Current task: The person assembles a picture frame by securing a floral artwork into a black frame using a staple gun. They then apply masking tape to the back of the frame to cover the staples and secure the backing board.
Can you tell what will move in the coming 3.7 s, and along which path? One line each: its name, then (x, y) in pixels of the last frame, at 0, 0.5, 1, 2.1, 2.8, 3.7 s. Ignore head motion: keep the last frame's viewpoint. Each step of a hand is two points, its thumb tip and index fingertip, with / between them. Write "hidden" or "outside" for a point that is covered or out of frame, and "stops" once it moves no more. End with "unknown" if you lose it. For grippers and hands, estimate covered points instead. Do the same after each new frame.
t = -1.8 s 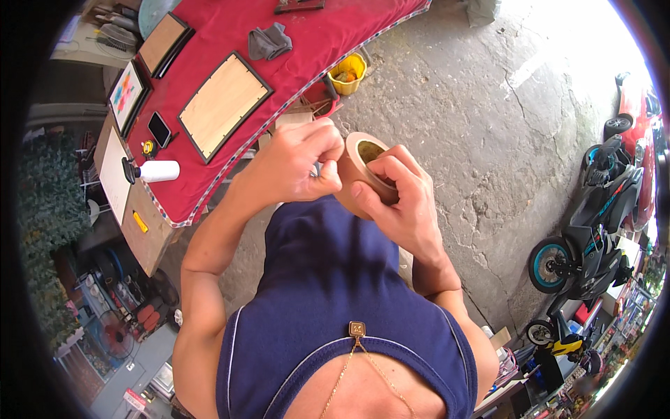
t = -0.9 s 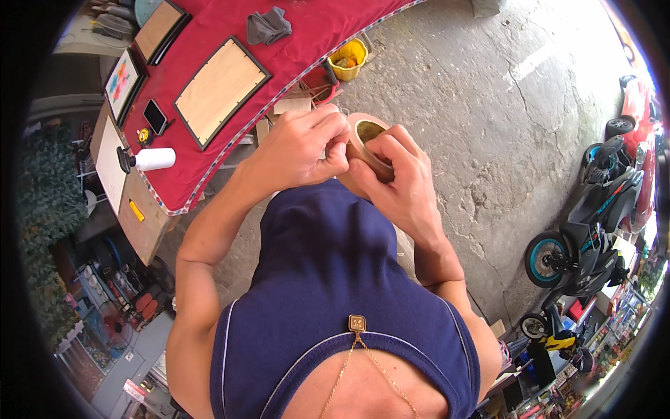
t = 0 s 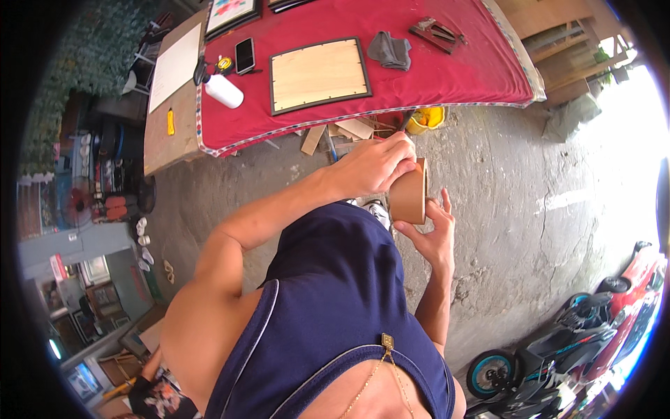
roll of brown tape: (408, 192) (408, 174) (385, 173) (363, 74) (361, 64) (361, 66)
left hand: (411, 168)/(409, 161) (377, 145)/(366, 85) (376, 144)/(372, 141) (353, 46)/(349, 48) (352, 45)/(349, 45) (351, 44)/(348, 42)
right hand: (393, 224)/(412, 209) (394, 202)/(412, 195) (376, 192)/(393, 194) (359, 77)/(368, 87) (355, 69)/(367, 80) (354, 71)/(366, 83)

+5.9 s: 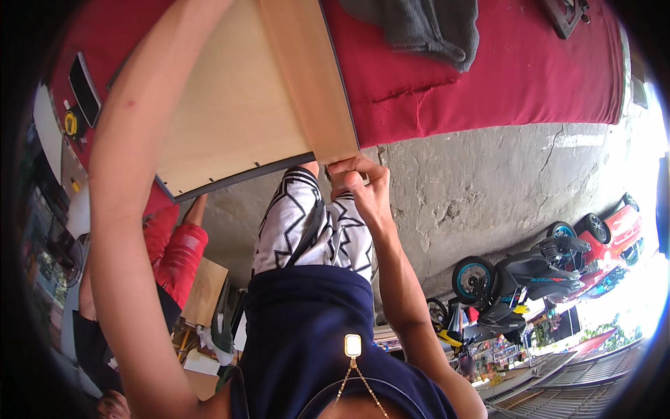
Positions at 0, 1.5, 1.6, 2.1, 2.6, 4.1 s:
roll of brown tape: (343, 184) (324, 166) (324, 166) (324, 166) hidden (347, 167)
yellow utility knife: (81, 199) (81, 199) (81, 199) (84, 161) hidden (408, 105)

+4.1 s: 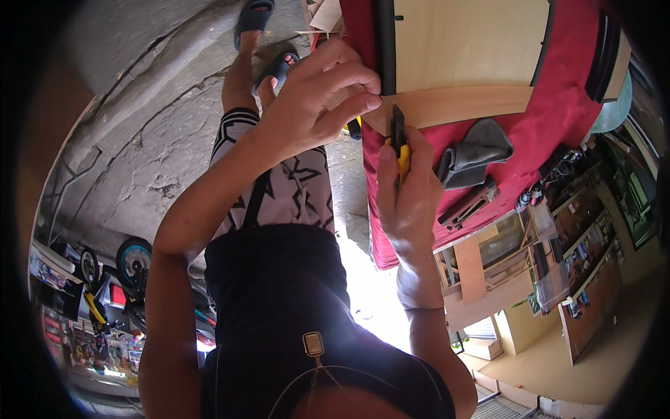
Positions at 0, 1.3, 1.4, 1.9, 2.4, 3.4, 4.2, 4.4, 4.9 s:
roll of brown tape: (337, 100) (342, 99) (342, 100) (343, 97) (343, 98) (342, 96) (342, 95) (330, 84) (318, 119)
yellow utility knife: (400, 145) (398, 154) (398, 154) (402, 145) (399, 147) (398, 161) (396, 174) (414, 181) (409, 120)
left hand: (372, 102)/(372, 88) (375, 99)/(374, 88) (376, 99)/(373, 88) (378, 98)/(373, 87) (376, 98)/(372, 87) (379, 98)/(376, 91) (378, 99)/(376, 87) (380, 95)/(368, 68) (335, 191)/(296, 156)
right hand: (386, 149)/(404, 127) (384, 156)/(396, 142) (383, 158)/(395, 140) (386, 151)/(401, 127) (386, 151)/(398, 133) (384, 164)/(394, 144) (382, 175)/(393, 156) (393, 172)/(414, 157) (388, 118)/(425, 107)

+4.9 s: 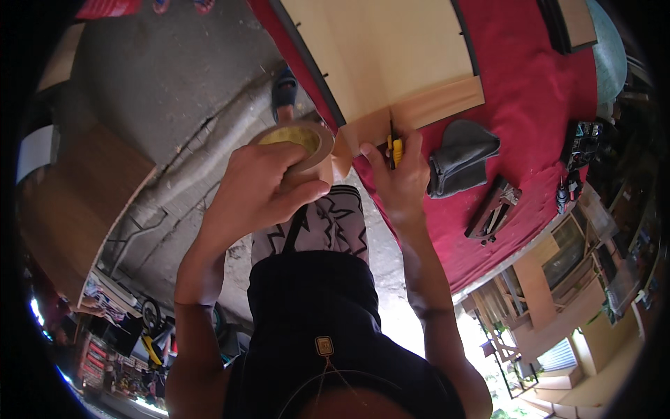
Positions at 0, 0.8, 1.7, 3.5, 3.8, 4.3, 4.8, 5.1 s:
roll of brown tape: (296, 150) outside stops
black picture frame with wooden backing: (382, 54) (378, 43) (379, 33) (384, 39) stops
yellow utility knife: (395, 145) (483, 82) (506, 74) (506, 138) (506, 138) (516, 87) (484, 87) (483, 86)
left hand: (318, 194)/(292, 176) (339, 103)/(325, 64) (339, 109)/(318, 101) (334, 102)/(320, 91) (338, 105)/(328, 94) (430, 90)/(426, 70) (426, 74)/(426, 74) (428, 75)/(426, 76)
right hand: (368, 145)/(395, 129) (475, 92)/(484, 79) (489, 90)/(495, 80) (468, 74)/(467, 42) (465, 60)/(464, 32) (498, 89)/(507, 77) (473, 88)/(478, 85) (472, 87)/(477, 86)

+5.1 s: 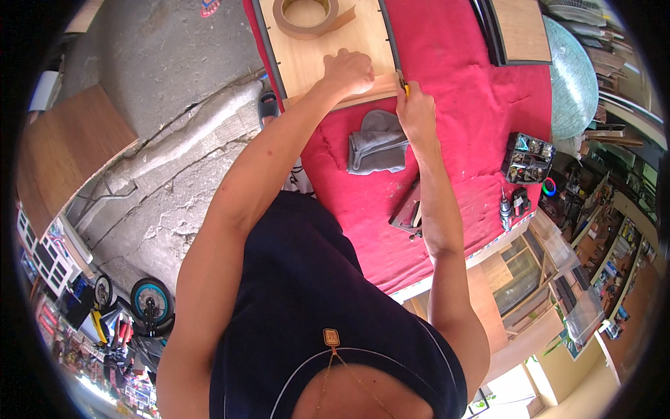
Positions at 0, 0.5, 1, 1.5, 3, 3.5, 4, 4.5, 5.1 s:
yellow utility knife: (405, 86) (409, 108) (306, 130) (301, 128) (446, 156) stops
gray cloth: (377, 142) (377, 142) (377, 142) (377, 142) (360, 149) (375, 147) (359, 144) (364, 136) (372, 136)
left hand: (364, 78)/(365, 80) (371, 84)/(368, 80) (347, 92)/(362, 74) (349, 91)/(362, 75) (350, 94)/(354, 86) (347, 91)/(353, 82) (355, 83)/(354, 76) stops
right hand: (402, 90)/(408, 91) (405, 110)/(412, 110) (302, 134)/(310, 131) (299, 132)/(307, 133) (334, 116)/(342, 110) (368, 99)/(372, 99) (328, 113)/(336, 105) (328, 110)/(331, 106) (349, 104)/(352, 101)

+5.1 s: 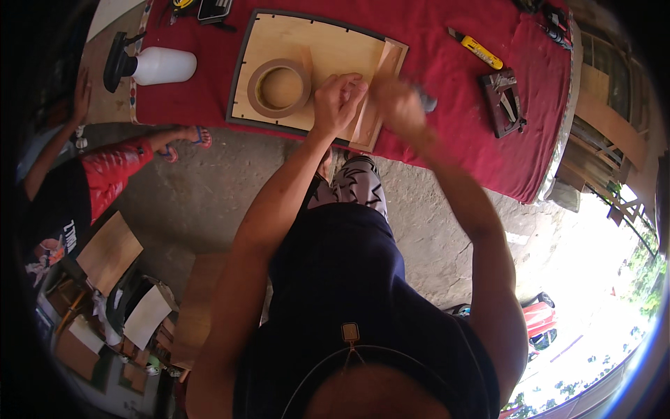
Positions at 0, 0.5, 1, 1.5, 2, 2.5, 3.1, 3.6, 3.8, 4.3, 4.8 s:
roll of brown tape: (280, 88) (280, 88) (280, 88) (280, 88) (280, 88) (280, 88) (280, 88) (280, 88) (347, 99) (308, 204) (280, 165)
black picture frame with wooden backing: (317, 76) (317, 76) (317, 76) (317, 76) (309, 76) (306, 78) (328, 80) (361, 81) (363, 80) (355, 87) (355, 87)
gray cloth: (423, 101) (430, 67) (434, 71) (405, 133) (472, 102) stops
left hand: (365, 85)/(359, 79) (363, 83)/(358, 77) (358, 84)/(353, 76) (370, 83)/(364, 68) (372, 46)/(359, 44) (376, 44)/(361, 47) (256, 72)/(251, 87) (339, 125)/(332, 50) (349, 127)/(349, 48) (289, 160)/(312, 113) (287, 78)/(280, 75)
right hand: (381, 95)/(380, 91) (380, 69)/(381, 65) (387, 48)/(387, 45) (359, 141)/(357, 139) (394, 51)/(402, 38) (380, 51)/(393, 36) (373, 142)/(397, 119) (411, 152)/(427, 147) (413, 151)/(425, 148) (299, 216)/(305, 189) (268, 180)/(285, 183)

